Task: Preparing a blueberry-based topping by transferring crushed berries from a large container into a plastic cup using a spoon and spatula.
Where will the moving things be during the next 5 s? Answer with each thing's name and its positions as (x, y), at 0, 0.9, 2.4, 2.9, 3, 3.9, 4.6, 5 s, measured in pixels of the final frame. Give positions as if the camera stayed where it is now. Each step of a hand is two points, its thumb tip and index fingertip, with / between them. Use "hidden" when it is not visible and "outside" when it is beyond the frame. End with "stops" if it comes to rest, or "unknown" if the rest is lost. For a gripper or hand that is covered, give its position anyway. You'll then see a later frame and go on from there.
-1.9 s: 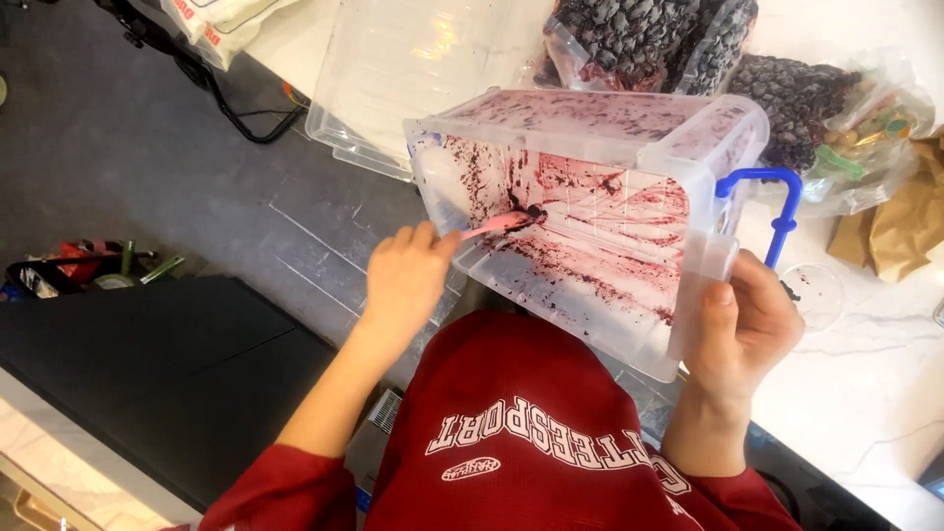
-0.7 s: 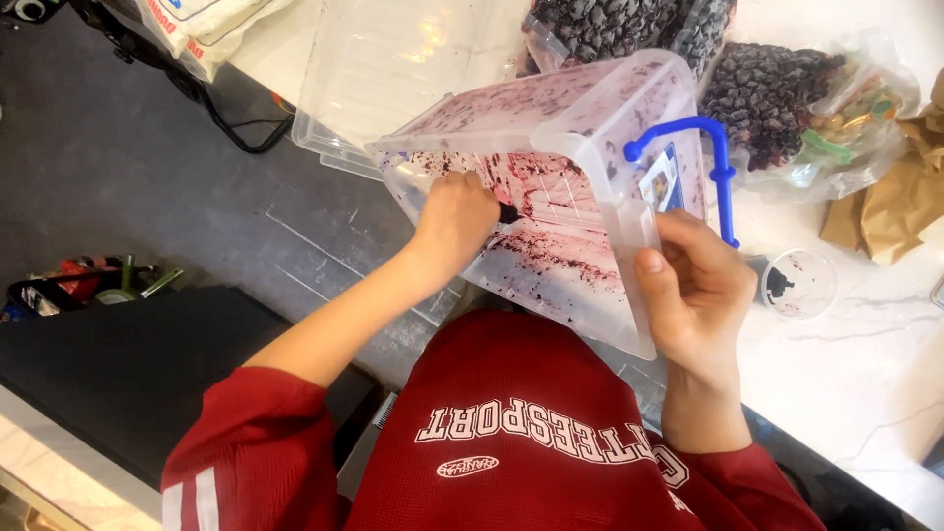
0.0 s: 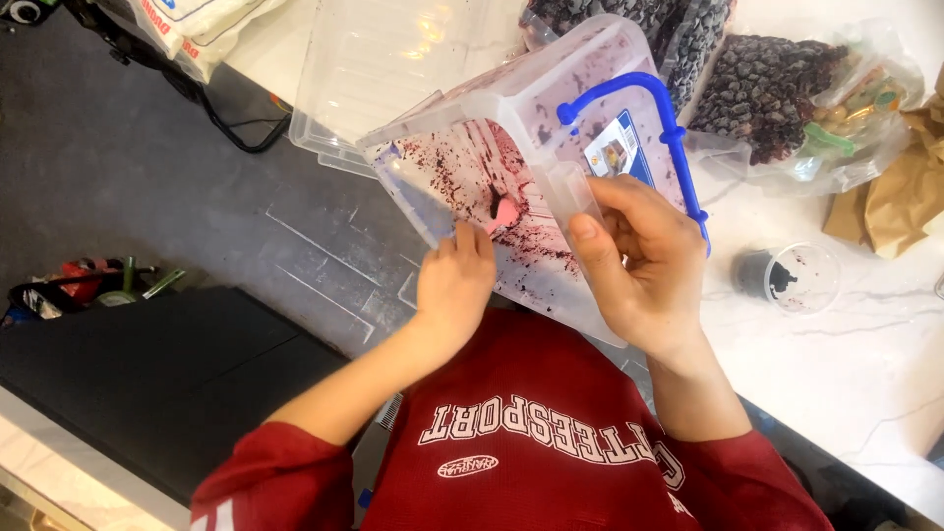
clear plastic container with blue handles: (531, 177) (510, 172) (534, 178) (539, 281) (535, 283) (513, 296) stops
pink spatula: (499, 220) (483, 231) (448, 224) (471, 267) (475, 270) (695, 363) (706, 364) (659, 347)
small clear plastic cup: (794, 276) (794, 276) (794, 276) (794, 276) (794, 276) (750, 373) (795, 379) (801, 382)
left hand: (471, 258)/(470, 240) (453, 262)/(463, 248) (420, 273)/(431, 248) (404, 298)/(431, 287) (401, 295)/(431, 286) (622, 370)/(658, 360) (647, 362)/(663, 353) (606, 350)/(615, 359)
right hand: (579, 220)/(575, 193) (567, 204)/(569, 175) (682, 155)/(667, 133) (685, 309)/(667, 297) (678, 322)/(659, 316) (641, 340)/(730, 355) (639, 337)/(739, 352) (639, 336)/(740, 348)

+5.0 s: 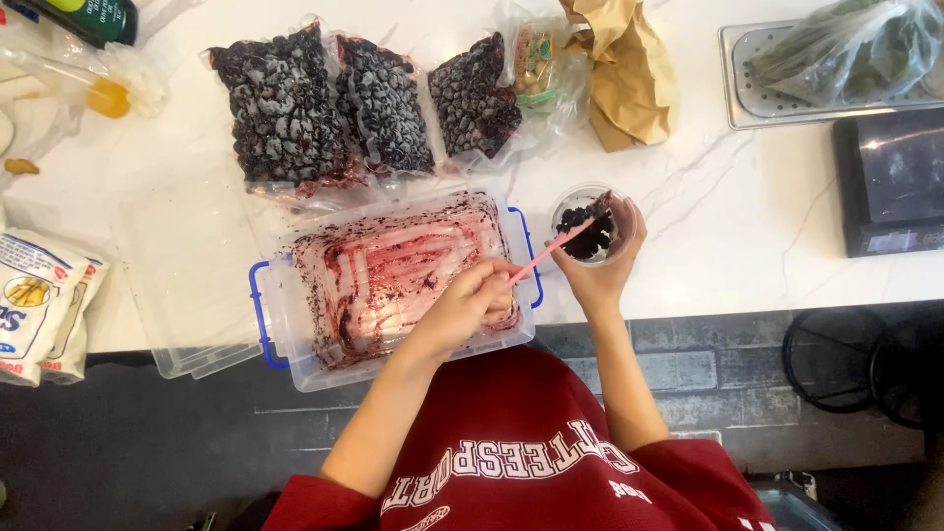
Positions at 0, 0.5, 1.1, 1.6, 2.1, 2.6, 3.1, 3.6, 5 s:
clear plastic container with blue handles: (398, 288) (398, 288) (388, 262) (377, 276) (377, 277) (371, 282) (366, 285) (367, 282) (376, 277)
pink spatula: (549, 248) (394, 269) (316, 243) (322, 280) (318, 277) (338, 283) (324, 285) (352, 268) (356, 313)
small clear plastic cup: (587, 226) (585, 213) (497, 254) stops
left hand: (506, 278)/(522, 279) (349, 315)/(363, 313) (309, 274)/(306, 269) (309, 321)/(305, 310) (303, 284)/(290, 300) (315, 291)/(312, 293) (300, 294)/(296, 291) (344, 290)/(335, 293) (328, 335)/(332, 326)
right hand: (547, 244)/(628, 202) (573, 223)/(652, 193) (534, 192)/(513, 192) (526, 203)/(515, 210) (517, 203)/(510, 204) (504, 208)/(501, 207) (498, 208)/(492, 207) (488, 213)/(483, 209) (482, 220)/(478, 212)

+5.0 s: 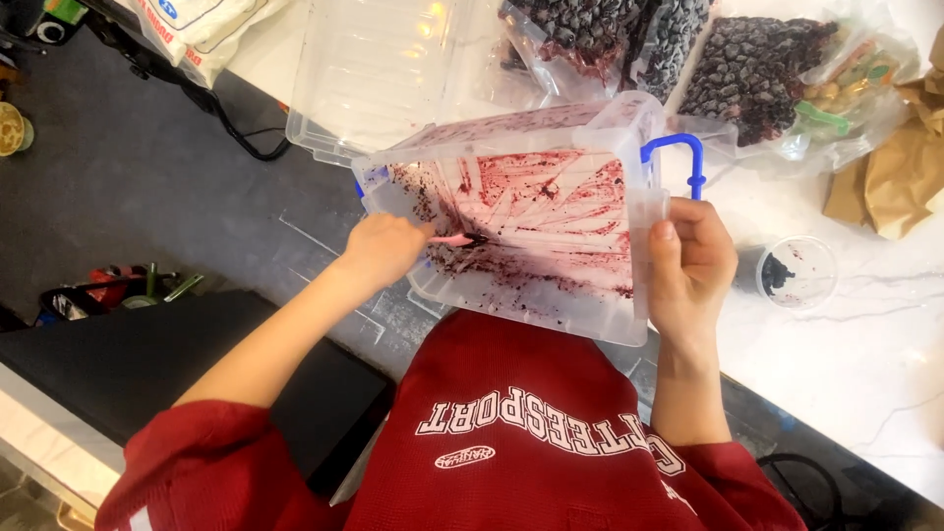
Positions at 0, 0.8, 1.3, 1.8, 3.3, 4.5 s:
clear plastic container with blue handles: (519, 218) (530, 217) (515, 200) (497, 174) stops
pink spatula: (445, 239) (462, 247) (466, 238) (666, 253) (683, 261) (560, 180)
small clear plastic cup: (791, 271) (791, 271) (791, 271) (791, 271) (735, 266) (725, 245)
left hand: (412, 244)/(417, 238) (421, 263)/(441, 274) (409, 260)/(432, 268) (579, 293)/(608, 257) (635, 281)/(654, 259) (483, 219)/(508, 201)
right hand: (664, 222)/(657, 211) (691, 214)/(688, 209) (679, 212)/(666, 208) (674, 305)/(748, 324) (661, 269)/(751, 267) (629, 308)/(694, 326)

